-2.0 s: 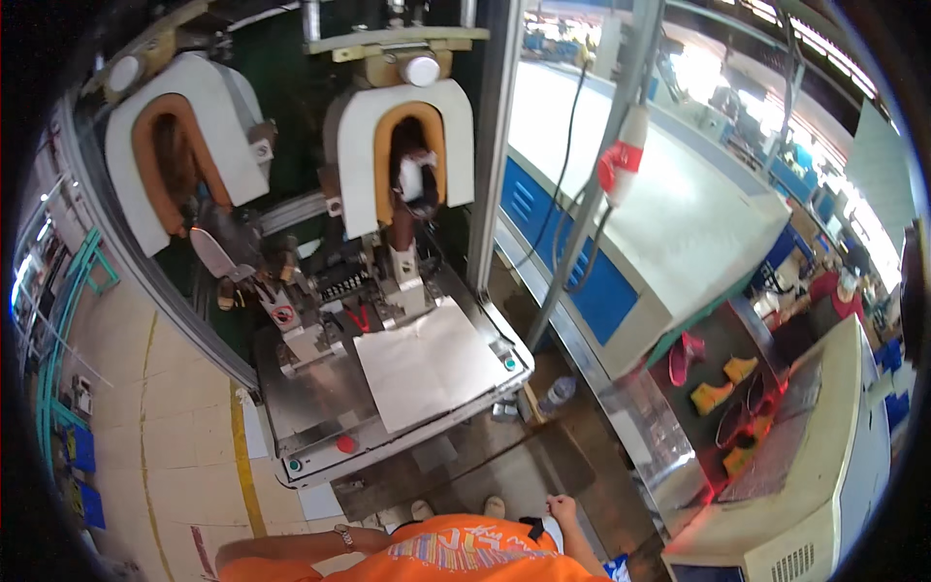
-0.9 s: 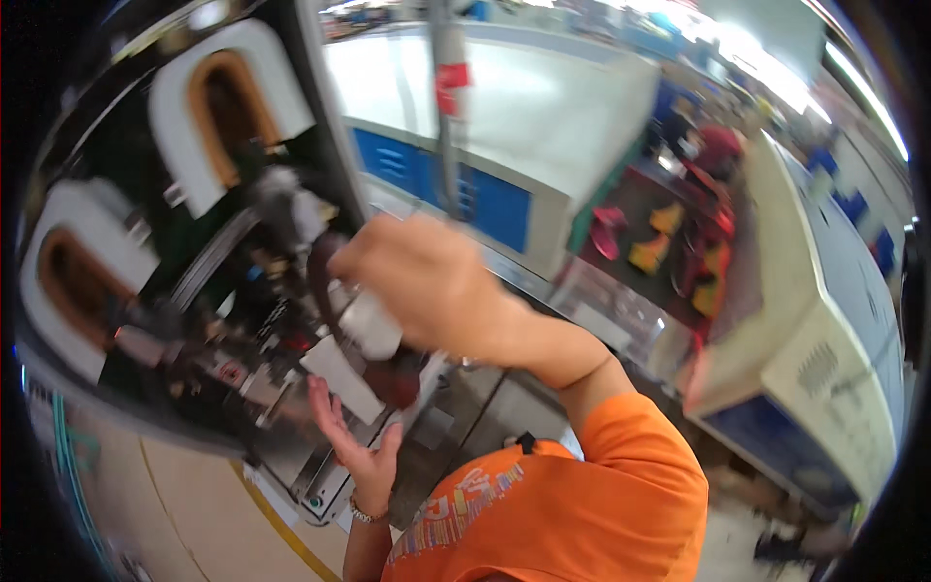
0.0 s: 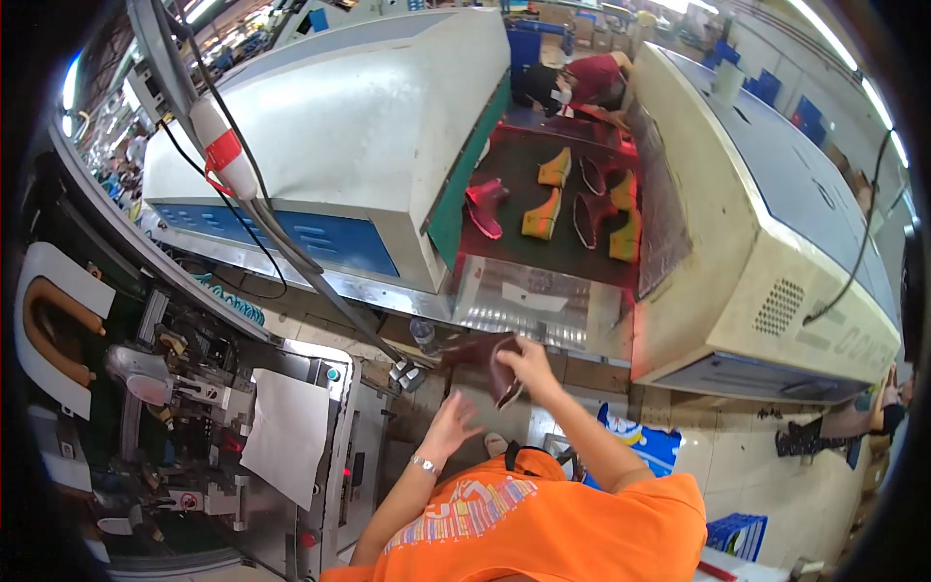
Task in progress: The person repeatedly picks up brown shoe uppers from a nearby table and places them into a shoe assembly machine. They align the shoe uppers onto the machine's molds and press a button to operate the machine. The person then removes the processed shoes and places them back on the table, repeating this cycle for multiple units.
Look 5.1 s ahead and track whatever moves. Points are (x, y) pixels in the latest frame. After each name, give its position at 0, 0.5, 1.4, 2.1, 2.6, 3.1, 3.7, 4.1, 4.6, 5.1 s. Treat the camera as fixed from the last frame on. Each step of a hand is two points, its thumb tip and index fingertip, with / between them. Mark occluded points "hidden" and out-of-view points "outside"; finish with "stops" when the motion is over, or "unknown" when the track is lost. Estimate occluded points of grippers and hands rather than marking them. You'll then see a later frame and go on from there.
brown leather shoe upper: (483, 361) (526, 171) (520, 154) stops
left hand: (453, 393)/(463, 392) (387, 457)/(390, 453) (415, 460)/(418, 453) (401, 470)/(402, 463) (403, 470)/(405, 463) (417, 469)/(420, 462) (415, 479)/(417, 472) (412, 486)/(415, 479) (388, 472)/(390, 465) (421, 418)/(419, 413)
right hand: (505, 351)/(502, 345) (523, 179)/(540, 178) (539, 434)/(539, 432) (459, 282)/(464, 252) (513, 424)/(515, 423) (510, 446)/(509, 446) (511, 455)/(510, 455) (510, 460)/(507, 455) (531, 382)/(529, 378) (572, 259)/(580, 247)

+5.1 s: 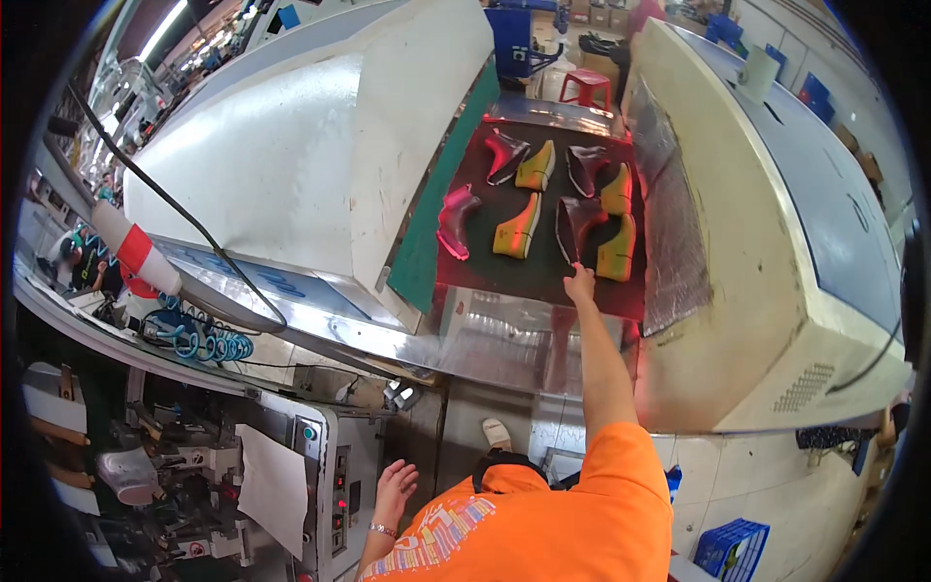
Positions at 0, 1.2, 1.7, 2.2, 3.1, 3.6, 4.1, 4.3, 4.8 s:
brown leather shoe upper: (576, 227) (207, 563) outside outside hidden hidden outside (152, 579) (147, 554)
left hand: (402, 472)/(401, 464) (254, 517)/(273, 496) outside/(199, 577) outside outside outside unknown
right hand: (565, 279)/(574, 264) (359, 526)/(330, 537) (236, 517)/(232, 516) (170, 572)/(172, 571) outside outside (129, 549)/(121, 538) (124, 540)/(118, 531) (114, 518)/(106, 511)

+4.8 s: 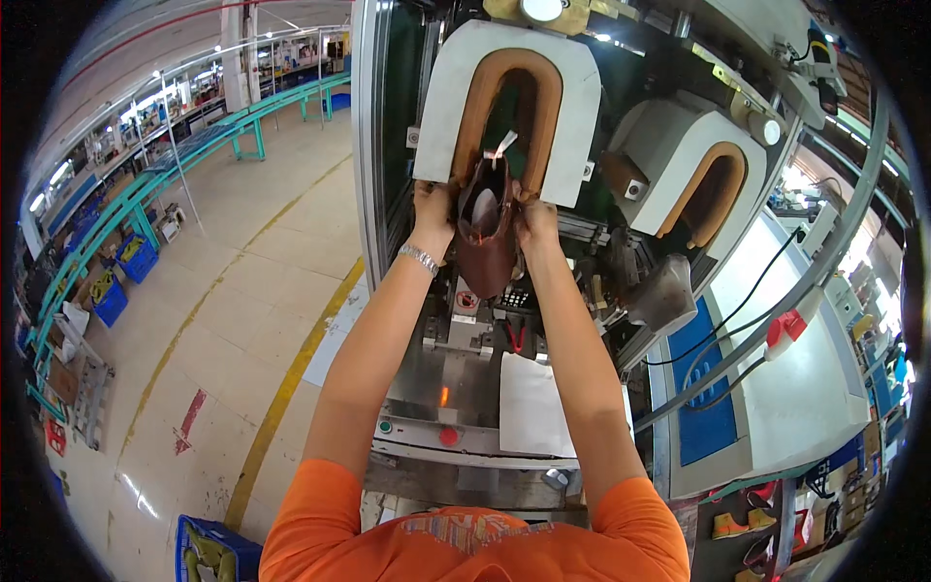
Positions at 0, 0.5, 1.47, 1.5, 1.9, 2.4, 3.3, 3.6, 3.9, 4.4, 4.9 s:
left hand: (455, 179)/(443, 166) (492, 251)/(491, 224) (473, 308)/(480, 274) (473, 310)/(480, 276) (476, 320)/(485, 281) (479, 292)/(498, 263) (467, 317)/(484, 278) (466, 322)/(484, 275) (468, 320)/(487, 275) (379, 416)/(353, 390) (375, 425)/(356, 405)
right hand: (519, 187)/(525, 176) (499, 301)/(483, 291) (487, 286)/(479, 283) (486, 287)/(478, 283) (492, 283)/(489, 288) (500, 289)/(490, 290) (489, 296)/(480, 294) (488, 294)/(482, 290) (488, 289)/(477, 288) (524, 352)/(516, 354) (521, 400)/(515, 402)

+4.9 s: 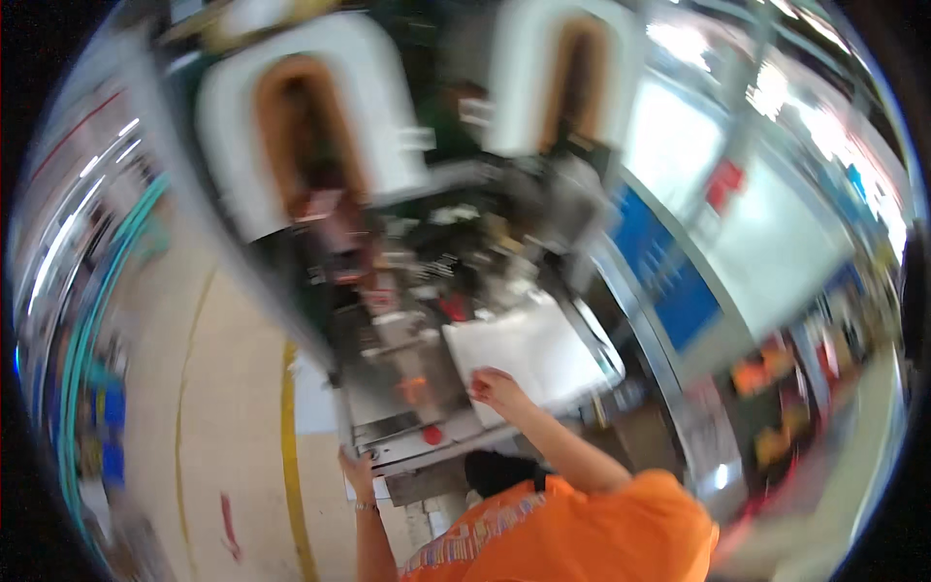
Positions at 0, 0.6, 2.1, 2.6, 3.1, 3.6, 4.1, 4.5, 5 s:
brown leather shoe upper: hidden (803, 374) (808, 374) (817, 425) (840, 433) (743, 407) (677, 471) (594, 469) (590, 411)
left hand: (365, 455)/(340, 446) (507, 414)/(507, 429) (743, 318)/(748, 287) (771, 318)/(775, 290) (746, 418)/(750, 458) (730, 343)/(741, 354) (650, 437)/(648, 438) (559, 429)/(560, 423) (551, 359)/(555, 347)
right hand: (479, 370)/(474, 374) (618, 395)/(609, 406) (782, 381)/(790, 382) (798, 415)/(804, 403) (806, 433)/(816, 417) (741, 495)/(739, 485) (686, 440)/(666, 414) (613, 404)/(600, 404) (609, 359)/(591, 353)

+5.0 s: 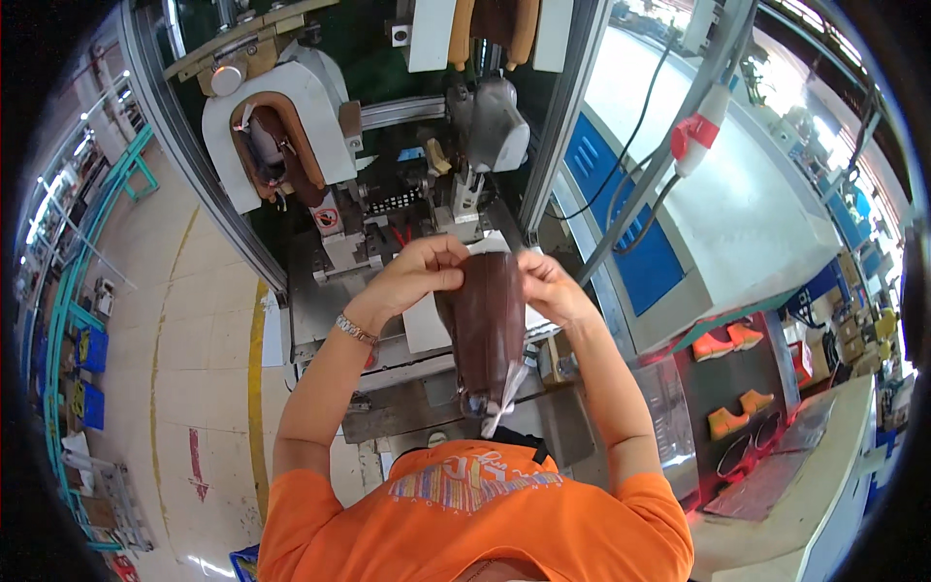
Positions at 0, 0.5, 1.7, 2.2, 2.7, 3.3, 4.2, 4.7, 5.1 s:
brown leather shoe upper: (486, 327) (497, 143) (492, 134) (494, 135) (496, 133) (486, 117) stops
left hand: (462, 274)/(468, 262) (464, 86)/(466, 85) (512, 238)/(517, 190) (518, 235)/(523, 190) (513, 235)/(520, 192) (407, 353)/(409, 334) (448, 395)/(451, 382) (466, 408)/(471, 391) (463, 407)/(467, 390)
right hand: (526, 283)/(510, 277) (527, 96)/(521, 93) (492, 173)/(468, 174) (494, 204)/(475, 203) (480, 193)/(466, 192) (545, 315)/(558, 305) (569, 309)/(568, 310) stops

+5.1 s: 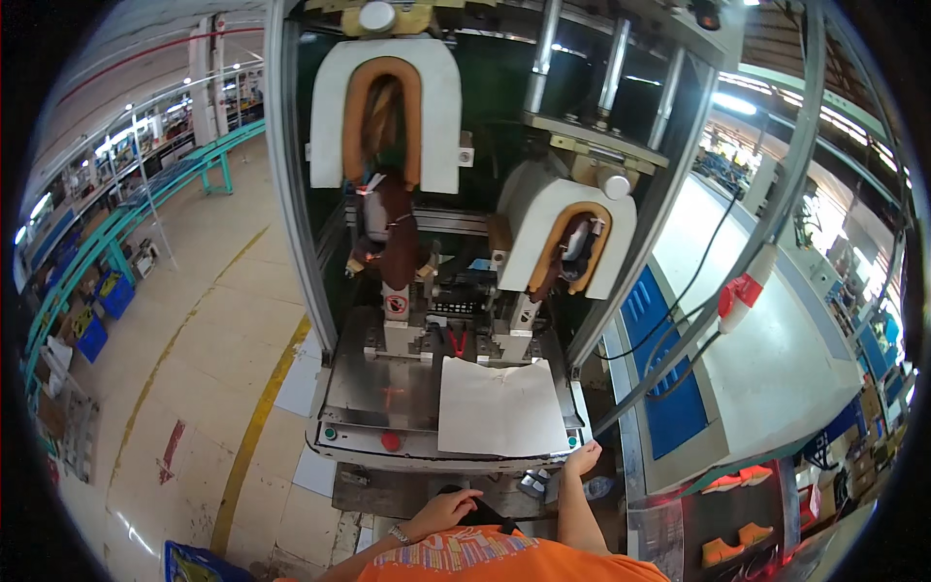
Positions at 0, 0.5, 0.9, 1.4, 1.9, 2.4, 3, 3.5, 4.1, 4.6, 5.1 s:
brown leather shoe upper: (388, 230) (388, 230) (378, 233) (502, 423) (636, 519) (729, 506) stops
brown leather shoe upper: (732, 580) (732, 580) (732, 580) (732, 580) (732, 580) (732, 580) (732, 580) (732, 580) (732, 580) (732, 580) (748, 566)
left hand: (472, 510)/(480, 496) (349, 237)/(335, 228) (318, 238)/(314, 230) (458, 396)/(467, 386) (521, 490)/(538, 486) (522, 517)/(534, 513) (511, 563)/(503, 559) (512, 571)/(488, 562) (518, 540)/(522, 539) (531, 534)/(528, 539) (510, 523)/(522, 516)
right hand: (594, 442)/(593, 443) (595, 441)/(593, 442) (595, 443)/(598, 446) (594, 417)/(576, 387) (668, 510)/(676, 498) (672, 535)/(688, 533) outside outside outside outside outside

